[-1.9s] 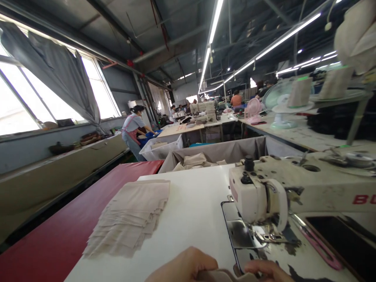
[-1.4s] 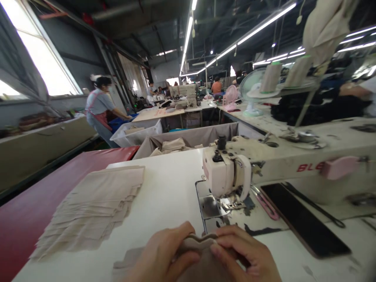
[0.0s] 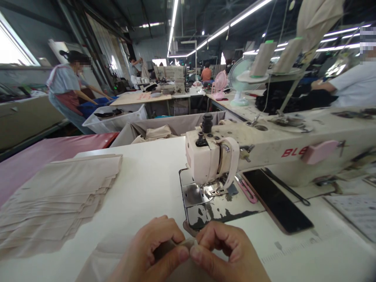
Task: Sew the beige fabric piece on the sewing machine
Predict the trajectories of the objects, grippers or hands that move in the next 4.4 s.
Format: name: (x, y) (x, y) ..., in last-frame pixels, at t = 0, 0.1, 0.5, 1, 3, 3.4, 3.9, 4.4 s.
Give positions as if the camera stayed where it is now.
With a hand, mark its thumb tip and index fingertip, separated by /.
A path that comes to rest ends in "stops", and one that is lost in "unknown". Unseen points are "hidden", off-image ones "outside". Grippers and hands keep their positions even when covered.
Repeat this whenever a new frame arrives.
beige fabric piece: (164, 265) (164, 265) (168, 269) (172, 265) (161, 214) (160, 221) (167, 219) (169, 220)
left hand: (189, 245)/(173, 263) (189, 246)/(173, 263) (192, 246)/(180, 265) (185, 245)/(182, 248) unknown
right hand: (192, 251)/(204, 262) (192, 253)/(205, 261) (190, 255)/(194, 255) (193, 242)/(194, 250) (210, 203)/(204, 207) (215, 211)/(209, 207) (213, 220)/(208, 229) (214, 226)/(207, 233)

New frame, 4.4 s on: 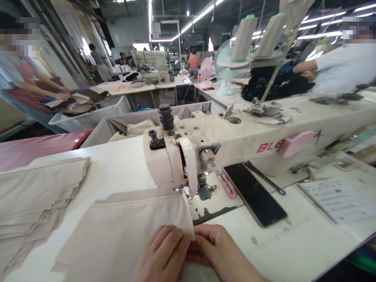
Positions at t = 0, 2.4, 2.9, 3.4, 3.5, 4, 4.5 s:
beige fabric piece: (129, 239) (132, 231) (154, 238) (156, 237) (156, 236) (160, 238) (157, 236)
right hand: (183, 238)/(178, 245) (199, 217)/(186, 202) (189, 216)/(183, 216) (186, 213)/(187, 222) (186, 209)/(189, 220) (185, 206)/(192, 217) (179, 223)/(184, 230)

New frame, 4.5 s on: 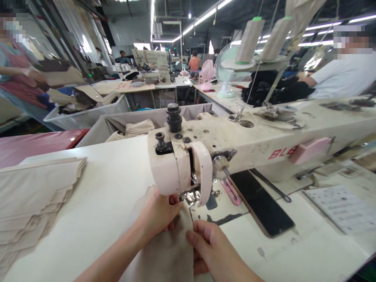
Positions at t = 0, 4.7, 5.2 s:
beige fabric piece: (157, 247) (135, 230) (130, 236)
left hand: (178, 205)/(177, 216) (166, 214)/(169, 220) (174, 253)/(183, 227)

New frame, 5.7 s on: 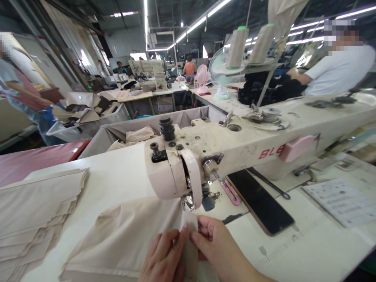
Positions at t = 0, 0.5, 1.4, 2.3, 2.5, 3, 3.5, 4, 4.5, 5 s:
beige fabric piece: (133, 241) (134, 241) (129, 248) (127, 242) (126, 242) (121, 252) (121, 232) (121, 235) stops
left hand: (175, 253)/(185, 221) (186, 213)/(187, 218) (181, 206)/(182, 214) (180, 197)/(177, 199) (188, 245)/(194, 240) (188, 241)/(195, 232) (184, 219)/(192, 210) (181, 214)/(189, 213) (183, 214)/(191, 214) (183, 212)/(187, 220)
right hand: (185, 236)/(183, 232) (189, 229)/(184, 231) (199, 236)/(182, 214) (200, 228)/(184, 217) (199, 228)/(189, 223) (206, 258)/(185, 242) (203, 238)/(181, 220) (204, 239)/(183, 216) (205, 237)/(185, 217) (206, 238)/(187, 220)

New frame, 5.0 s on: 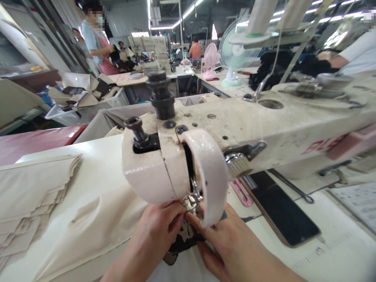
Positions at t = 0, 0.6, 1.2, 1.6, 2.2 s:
left hand: (183, 211)/(187, 220) (181, 209)/(188, 213) (180, 210)/(188, 214) (179, 205)/(184, 212) (178, 206)/(184, 213)
right hand: (209, 244)/(187, 221) (216, 230)/(193, 218) (215, 232)/(193, 221) (214, 228)/(192, 216) (215, 227)/(185, 208)

